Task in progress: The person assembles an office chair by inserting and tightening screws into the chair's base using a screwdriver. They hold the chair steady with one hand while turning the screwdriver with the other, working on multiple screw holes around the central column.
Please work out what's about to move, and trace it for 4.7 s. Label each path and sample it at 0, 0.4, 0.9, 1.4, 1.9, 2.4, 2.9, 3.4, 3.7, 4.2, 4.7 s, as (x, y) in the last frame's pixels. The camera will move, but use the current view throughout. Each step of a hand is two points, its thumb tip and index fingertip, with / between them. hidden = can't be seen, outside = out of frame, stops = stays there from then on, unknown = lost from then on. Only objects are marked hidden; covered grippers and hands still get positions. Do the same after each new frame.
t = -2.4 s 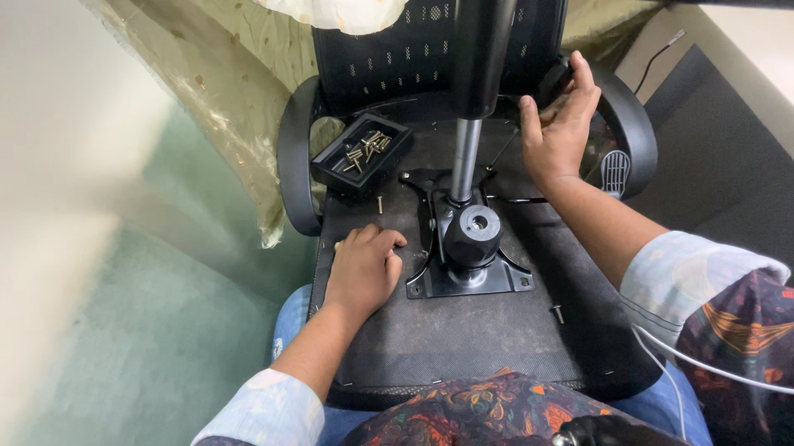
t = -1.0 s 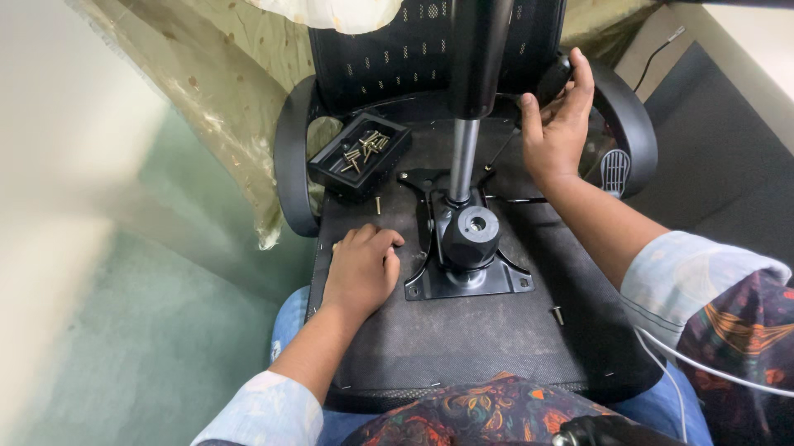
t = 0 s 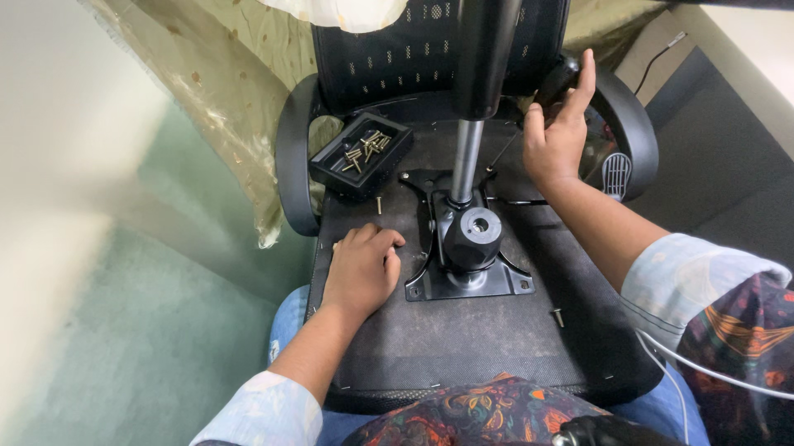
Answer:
right hand: (541, 111)/(597, 62) (520, 107)/(583, 61) (534, 108)/(596, 64) (519, 110)/(581, 59) (533, 112)/(598, 62) (516, 114)/(583, 61) (532, 114)/(601, 65) (516, 114)/(586, 60) (529, 116)/(595, 62) (519, 110)/(584, 64) (534, 111)/(595, 63)

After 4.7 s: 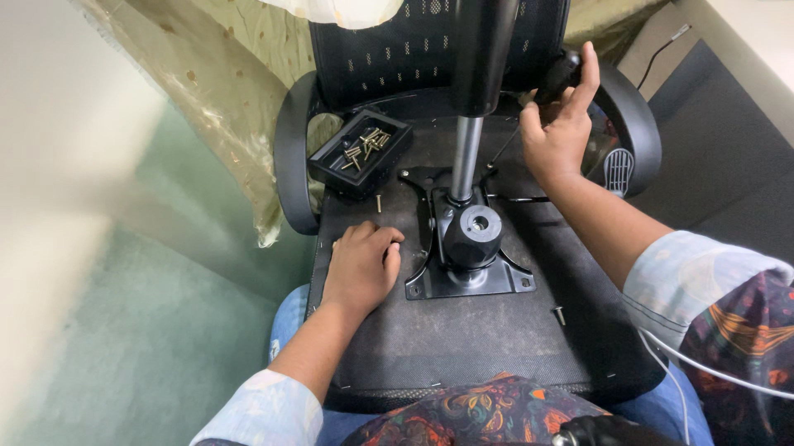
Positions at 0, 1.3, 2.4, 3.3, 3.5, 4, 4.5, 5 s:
right hand: (535, 106)/(596, 55) (526, 108)/(596, 54) (524, 116)/(601, 59) (537, 115)/(603, 60) (523, 110)/(588, 57) (527, 115)/(582, 63) (522, 116)/(575, 62) (524, 109)/(579, 56)

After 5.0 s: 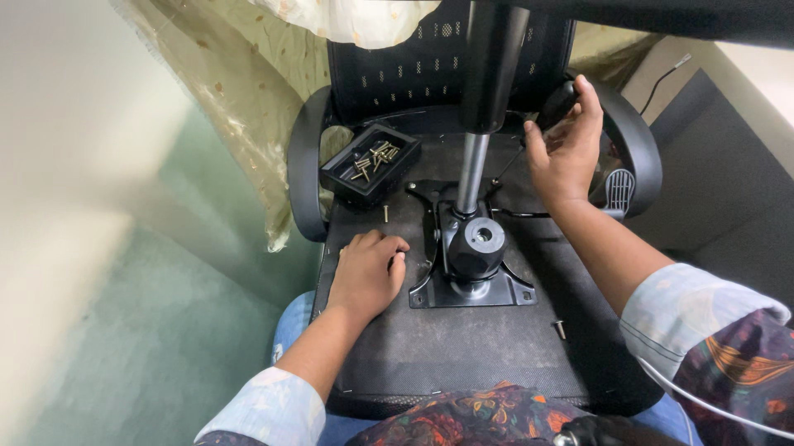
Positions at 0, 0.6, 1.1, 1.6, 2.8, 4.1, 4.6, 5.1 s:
left hand: (399, 258)/(404, 250) (399, 257)/(404, 248) (400, 257)/(405, 248) (400, 257)/(405, 247) (400, 257)/(405, 248) (397, 254)/(405, 246) (392, 256)/(405, 246) (412, 243)/(420, 233)
right hand: (530, 126)/(584, 77) (541, 121)/(588, 84) (538, 123)/(586, 87) (535, 125)/(584, 86) (535, 124)/(585, 84) (540, 120)/(597, 80) (547, 120)/(599, 79) (537, 120)/(596, 79)

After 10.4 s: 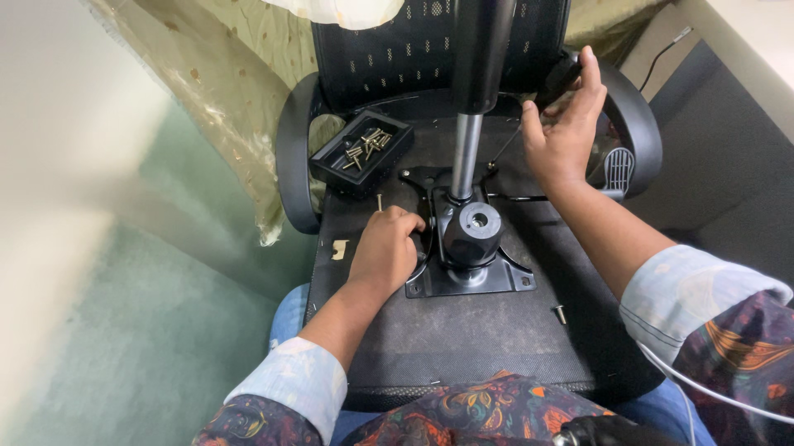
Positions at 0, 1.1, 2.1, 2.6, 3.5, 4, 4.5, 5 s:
right hand: (533, 108)/(593, 59) (541, 108)/(594, 57) (529, 108)/(588, 58) (545, 112)/(601, 60) (541, 106)/(598, 60) stops

